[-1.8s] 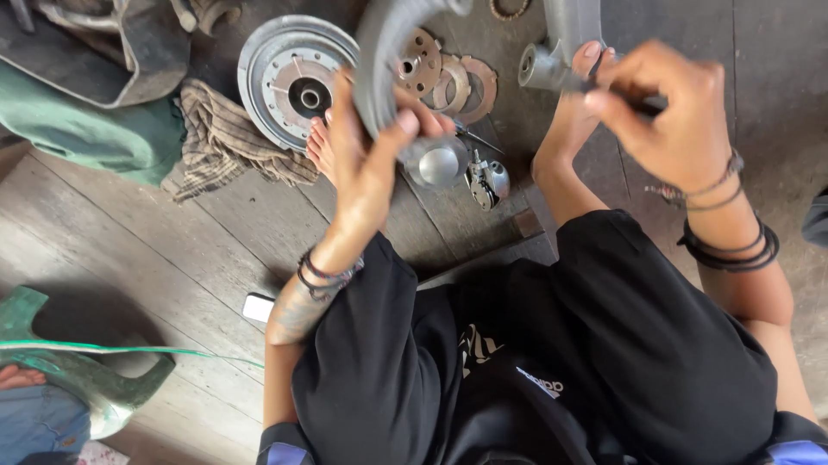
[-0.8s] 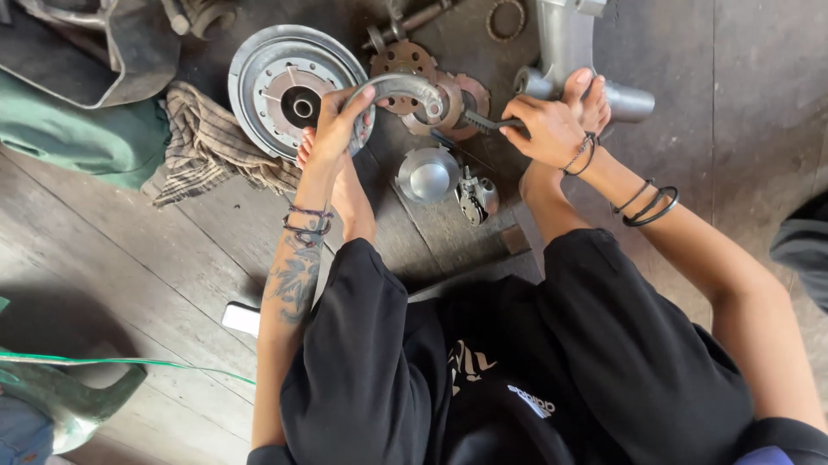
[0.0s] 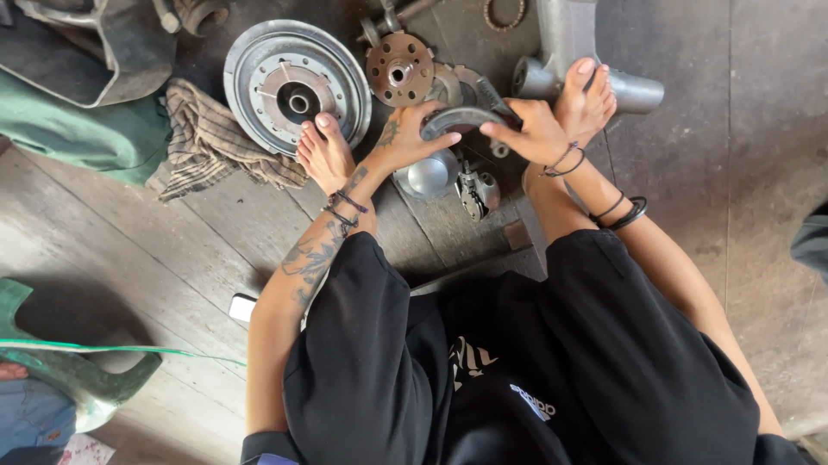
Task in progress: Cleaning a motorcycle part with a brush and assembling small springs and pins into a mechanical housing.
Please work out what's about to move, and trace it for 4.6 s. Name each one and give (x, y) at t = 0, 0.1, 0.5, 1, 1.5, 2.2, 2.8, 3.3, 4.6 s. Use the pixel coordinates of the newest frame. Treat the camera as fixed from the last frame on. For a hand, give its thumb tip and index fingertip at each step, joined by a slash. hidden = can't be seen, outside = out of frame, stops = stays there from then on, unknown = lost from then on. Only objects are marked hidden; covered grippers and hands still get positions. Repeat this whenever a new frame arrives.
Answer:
curved metal brake shoe: (463, 118) (466, 107) (465, 85) (502, 79) (505, 92) (466, 90) (477, 80) stops
black-handled wire brush: (502, 110) (508, 97) (516, 91) (529, 101) (508, 124) (483, 153) hidden hidden hidden
small metal housing with spring: (477, 192) (477, 192) (477, 192) (477, 192) (477, 192) (500, 183) (504, 170) outside outside
domed silver metal cap: (428, 173) (428, 173) (428, 173) (428, 173) (419, 167) (408, 163) stops
left hand: (365, 127)/(352, 118) (454, 127)/(437, 102) (452, 166)/(420, 107) (441, 207)/(466, 146) (428, 186)/(433, 132) (490, 193)/(497, 193) (513, 196)/(505, 141) outside/(495, 414) outside
right hand: (483, 127)/(499, 126) (488, 114)/(502, 126) (497, 94)/(523, 113) (515, 81)/(494, 110) (513, 87)/(494, 117) (468, 121)/(476, 99) (499, 100)/(490, 81) outside/(744, 441) outside

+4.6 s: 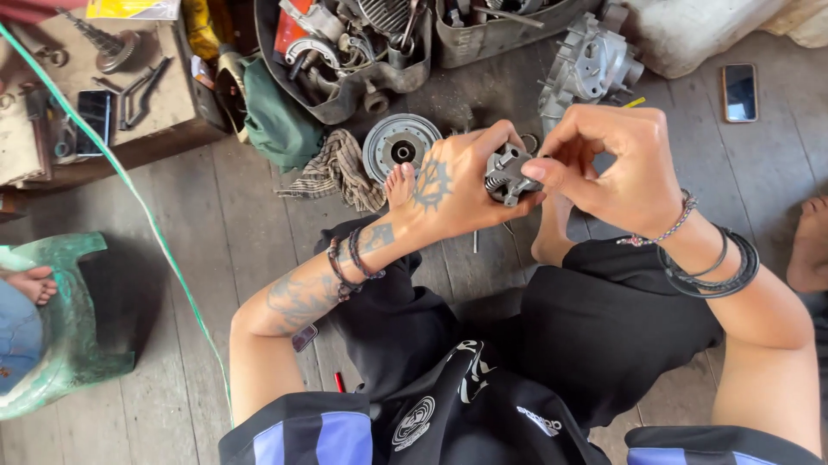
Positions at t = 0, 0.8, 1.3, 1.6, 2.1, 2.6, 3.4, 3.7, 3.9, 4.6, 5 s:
small metal housing with spring: (510, 176) (529, 206) (531, 138) (534, 155) (544, 161) (521, 158) (516, 151) (522, 151) (516, 147) (515, 145) (522, 149)
small hollow metal pin: hidden (550, 190) hidden hidden hidden (539, 139) (537, 132) (536, 129) (535, 127) (535, 123) (543, 128)
left hand: (537, 194)/(512, 160) (572, 243)/(550, 203) (558, 165)/(552, 131) (545, 201)/(553, 152) (581, 189)/(564, 152) (563, 182)/(540, 145) (550, 175)/(524, 139) (556, 173)/(537, 131) (556, 170)/(534, 134) (553, 167)/(528, 135) (556, 172)/(522, 143)
right hand: (523, 166)/(551, 169) (523, 198)/(549, 203) (534, 117)/(555, 127) (547, 123)/(535, 130) (559, 147)/(553, 143) (530, 154)/(541, 130) (532, 138)/(551, 113) (524, 133)/(545, 96) (551, 116)/(552, 80) (529, 129)/(540, 86) (529, 143)/(535, 84)

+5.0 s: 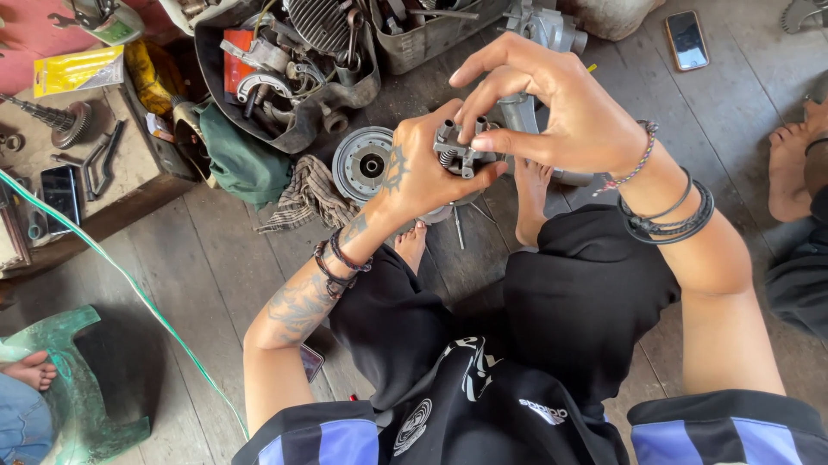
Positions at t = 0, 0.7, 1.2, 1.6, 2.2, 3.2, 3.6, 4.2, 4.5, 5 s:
small metal housing with spring: (464, 149) (461, 145) (459, 143) (461, 163) (477, 206) (465, 181) stops
small hollow metal pin: (481, 124) (478, 116) (474, 112) (480, 139) (493, 197) (481, 167) (482, 167) (480, 164) (480, 161) (548, 150)
left hand: (507, 162)/(469, 141) (503, 156)/(474, 126) (502, 155)/(471, 128) (510, 178)/(482, 141) (509, 221)/(491, 165) (493, 199)/(479, 150) (494, 198)/(482, 143) stops
right hand: (468, 143)/(459, 85) (468, 135)/(458, 66) (466, 123)/(461, 71) (462, 167)/(464, 99) (478, 222)/(471, 169) (465, 187)/(456, 128) (467, 181)/(460, 132) (480, 164)/(472, 126) (485, 158)/(476, 125) (531, 131)/(510, 151)

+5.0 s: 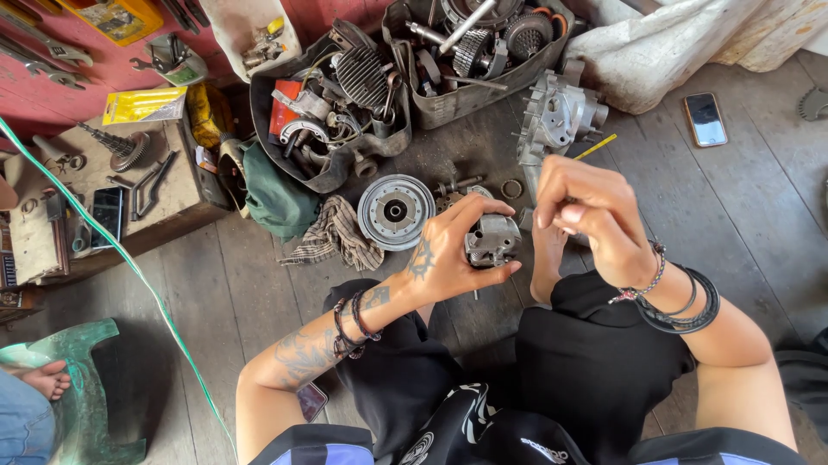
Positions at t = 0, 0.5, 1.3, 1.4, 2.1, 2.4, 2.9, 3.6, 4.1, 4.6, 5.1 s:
small hollow metal pin: (569, 229) (551, 228) (526, 227) (528, 231) (530, 226) (533, 219) (534, 225) stops
left hand: (519, 262)/(511, 212) (516, 266)/(507, 224) (519, 269)/(504, 232) (520, 267)/(507, 229) stops
right hand: (555, 211)/(534, 224) (484, 245)/(497, 235) (485, 249)/(490, 236) (491, 247)/(487, 239) (487, 255)/(485, 225) (494, 244)/(500, 232) (495, 247)/(499, 237) (498, 247)/(488, 231) (499, 248)/(491, 232) (496, 253)/(497, 228) (496, 251)/(504, 236)

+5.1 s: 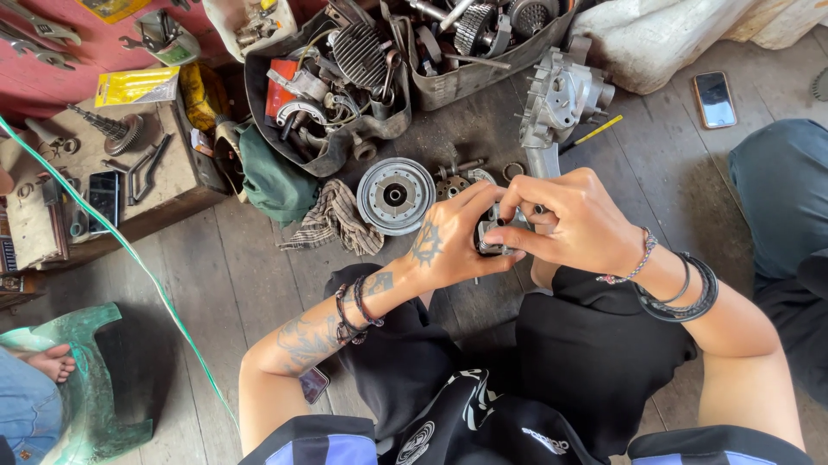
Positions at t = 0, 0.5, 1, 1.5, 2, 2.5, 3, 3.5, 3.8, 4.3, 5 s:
small metal housing with spring: (499, 232) (501, 236) (512, 232) (518, 232) (523, 233) (520, 234) (520, 237) (519, 237) (525, 240) (521, 237) (515, 239)
small hollow metal pin: (540, 209) (539, 213) (548, 214) (556, 215) (564, 216) (558, 217) (556, 217) hidden hidden hidden hidden
left hand: (520, 251)/(511, 210) (525, 252)/(511, 216) (532, 252)/(521, 213) (534, 251)/(527, 213) (545, 254)/(533, 216) (543, 255)/(528, 221) (542, 257)/(526, 222) (546, 257)/(536, 226) (556, 260)/(543, 228) (547, 263)/(537, 222) (540, 259)/(524, 222)
right hand: (495, 237)/(503, 221) (497, 231)/(507, 223) (511, 229)/(522, 226) (516, 231)/(523, 222) (521, 225)/(530, 221) (514, 230)/(530, 225) (518, 229)/(521, 223) (510, 224)/(524, 223) (520, 228)/(524, 227) (520, 225)/(521, 219) (517, 224)/(516, 228)

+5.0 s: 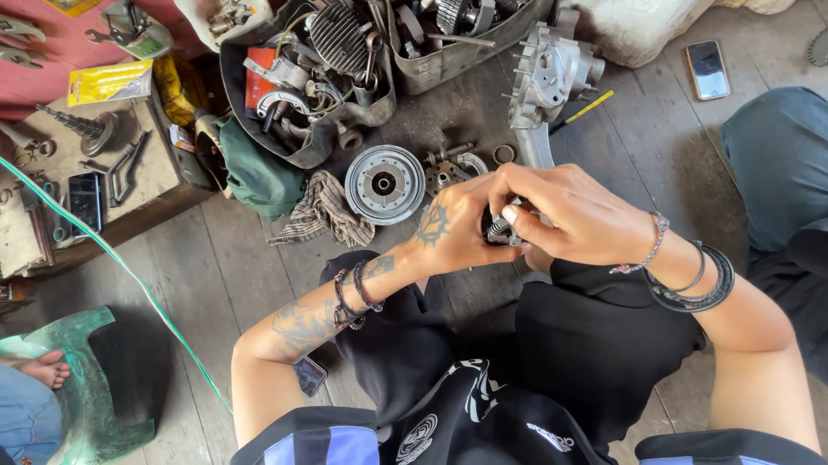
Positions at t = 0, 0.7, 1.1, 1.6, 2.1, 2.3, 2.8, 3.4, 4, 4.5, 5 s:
small metal housing with spring: (505, 225) (496, 216) (497, 216) (496, 215) (495, 214) (493, 215) (491, 213) (492, 213) (497, 215) stops
left hand: (530, 243)/(513, 207) (518, 238)/(508, 191) (518, 238)/(505, 194) (515, 238)/(507, 191) (515, 238)/(510, 188) stops
right hand: (506, 209)/(505, 213) (497, 200)/(514, 206) (495, 204)/(513, 208) (498, 196)/(522, 207) (502, 197)/(522, 206) (501, 200)/(524, 207) (498, 198)/(520, 201) (502, 201)/(517, 203) (496, 205)/(514, 197) (504, 199)/(532, 198) (504, 199)/(525, 194)

